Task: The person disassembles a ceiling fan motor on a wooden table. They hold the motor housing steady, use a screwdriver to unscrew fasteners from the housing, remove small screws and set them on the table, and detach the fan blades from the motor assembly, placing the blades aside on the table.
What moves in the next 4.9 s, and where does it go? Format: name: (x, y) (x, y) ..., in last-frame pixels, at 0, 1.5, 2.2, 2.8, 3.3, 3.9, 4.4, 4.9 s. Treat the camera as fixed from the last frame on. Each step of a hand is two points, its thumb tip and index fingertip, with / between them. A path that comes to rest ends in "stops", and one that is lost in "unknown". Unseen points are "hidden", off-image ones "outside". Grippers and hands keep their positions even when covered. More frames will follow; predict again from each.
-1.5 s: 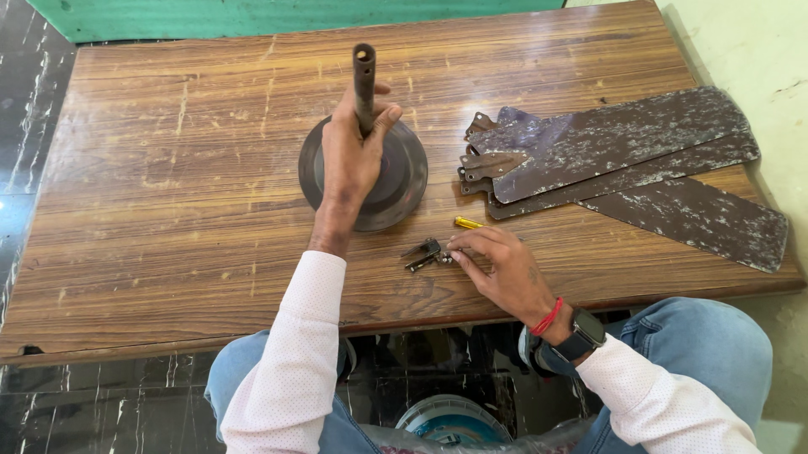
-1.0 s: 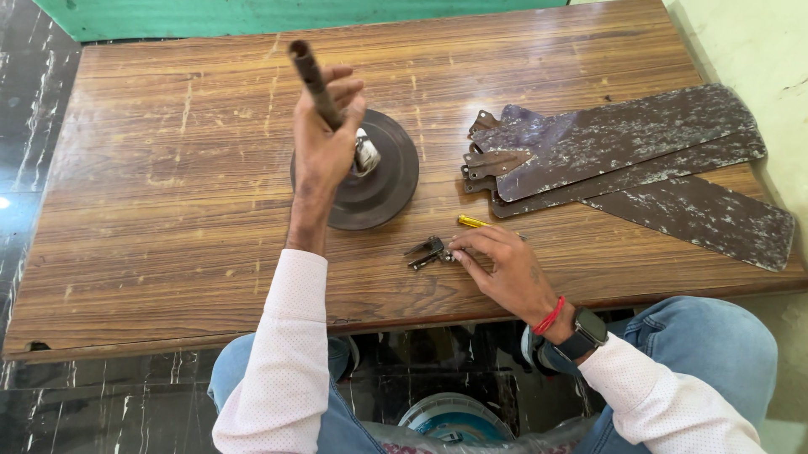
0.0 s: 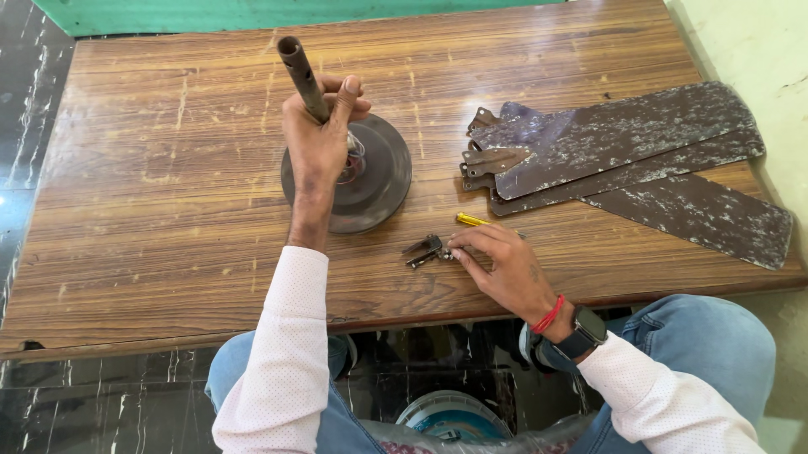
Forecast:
round fan motor with metal downrod: (350, 169) (349, 162) (363, 158) (365, 158) stops
brown paint-speckled fan blade: (617, 139) (617, 139) (617, 139) (617, 139) (615, 134) (603, 130) (575, 133) (572, 137)
left hand: (356, 80)/(358, 90) (304, 78)/(325, 124) (378, 119)/(383, 87) (382, 120)/(371, 106) (395, 152)/(362, 111) (408, 160)/(362, 122) (418, 166)/(369, 122) (424, 175)/(365, 122)
right hand: (455, 255)/(452, 245) (456, 256)/(452, 246) (479, 212)/(476, 200) (477, 194)/(473, 147) (484, 185)/(475, 147) (472, 178)/(469, 146) (441, 182)/(439, 148) (438, 180)/(428, 144)

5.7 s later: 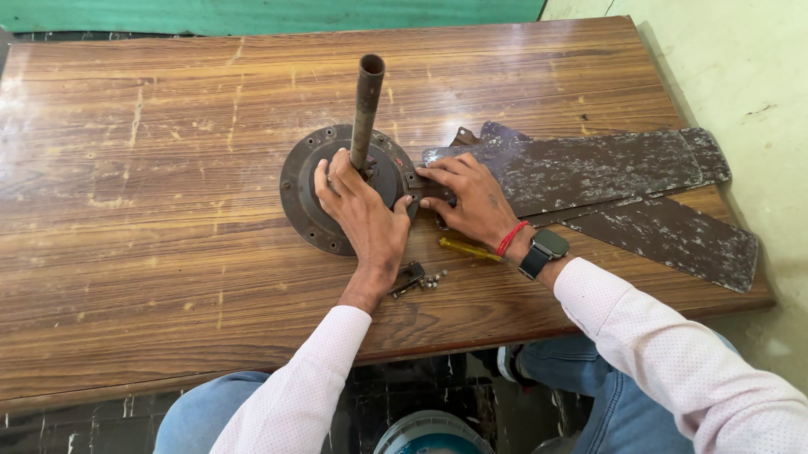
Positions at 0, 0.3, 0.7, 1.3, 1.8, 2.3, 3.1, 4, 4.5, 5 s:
small metal screw: hidden hidden hidden (440, 268) (443, 221) (419, 166) (407, 175) stops
right hand: (422, 205)/(418, 170) (423, 206)/(417, 170) (432, 208)/(431, 173) (449, 274)/(439, 263) (445, 225)/(445, 220) (428, 171)/(418, 159) (417, 179)/(409, 168) (415, 184)/(404, 175) (414, 182)/(405, 172) (409, 182)/(412, 173)

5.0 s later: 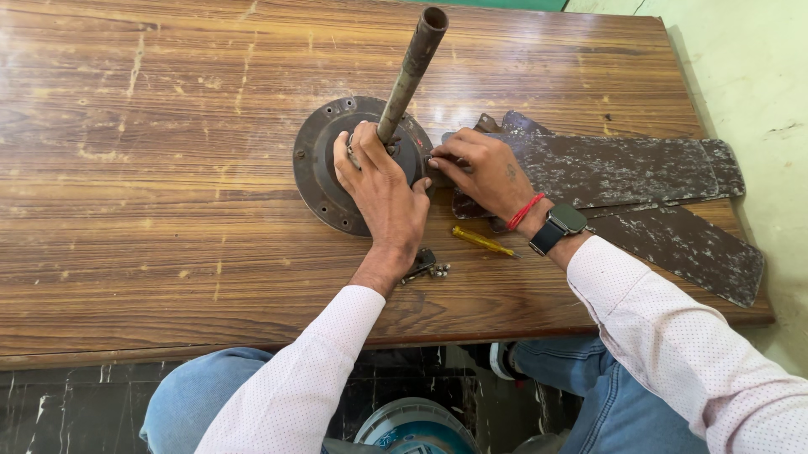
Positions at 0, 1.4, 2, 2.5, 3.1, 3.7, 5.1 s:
right hand: (433, 164)/(437, 155) (432, 163)/(437, 156) (434, 163)/(432, 153) (438, 158)/(441, 149) (446, 168)/(444, 155) (439, 194)/(444, 157) (438, 191)/(443, 156)

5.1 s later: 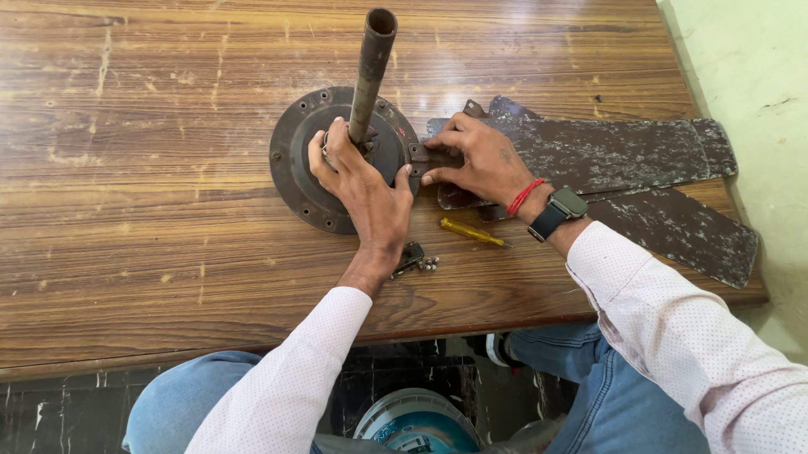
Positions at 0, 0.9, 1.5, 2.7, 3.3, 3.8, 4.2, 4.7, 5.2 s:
right hand: (425, 185)/(429, 148) (424, 182)/(428, 148) (423, 183)/(428, 149) (425, 182)/(426, 148) (426, 183)/(427, 149) (426, 182)/(426, 147) (430, 163)/(428, 141) (428, 148)/(423, 136) (423, 150)/(422, 138)

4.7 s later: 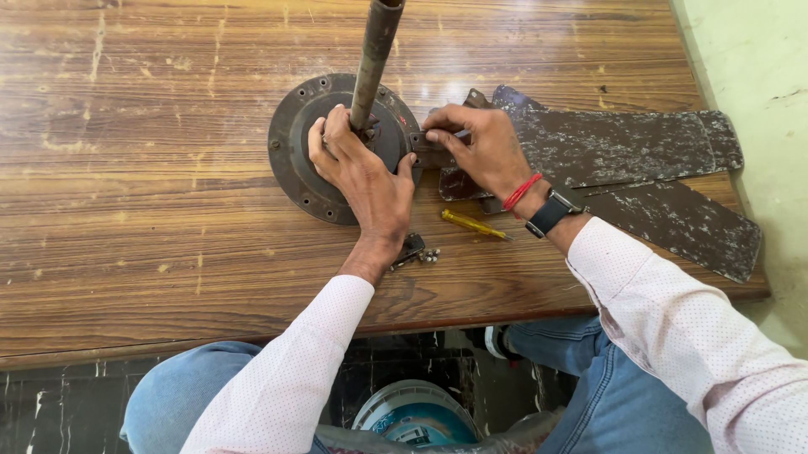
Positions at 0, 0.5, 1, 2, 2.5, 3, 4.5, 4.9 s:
small yellow screwdriver: (476, 224) (476, 224) (476, 224) (476, 224) (476, 224) (476, 224) (454, 159) (452, 113)
right hand: (430, 137)/(425, 124) (425, 138)/(424, 126) (424, 142)/(419, 130) (423, 141)/(413, 131) (416, 142)/(420, 131) (422, 141)/(419, 130) (450, 167)/(439, 123) (449, 115)/(458, 72)

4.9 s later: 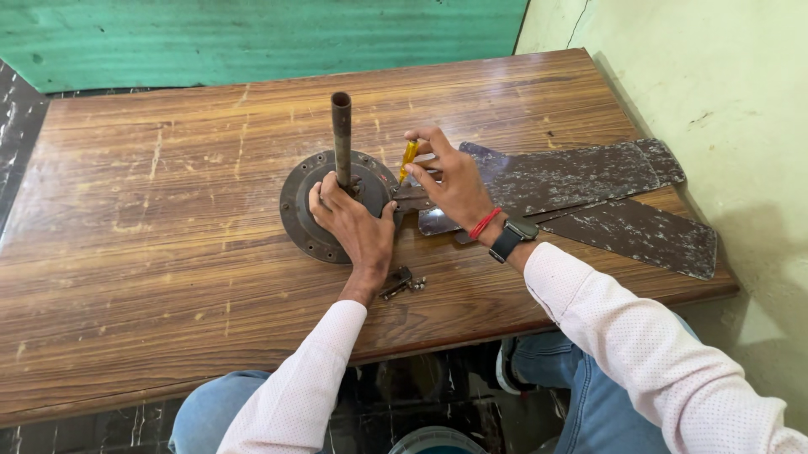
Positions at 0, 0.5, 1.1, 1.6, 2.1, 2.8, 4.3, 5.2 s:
right hand: (407, 166)/(408, 134) (411, 166)/(407, 141) (410, 170)/(405, 145) (406, 168)/(402, 140) (406, 166)/(404, 149) (406, 162)/(405, 146) (406, 159)/(406, 150) (405, 160)/(410, 152)

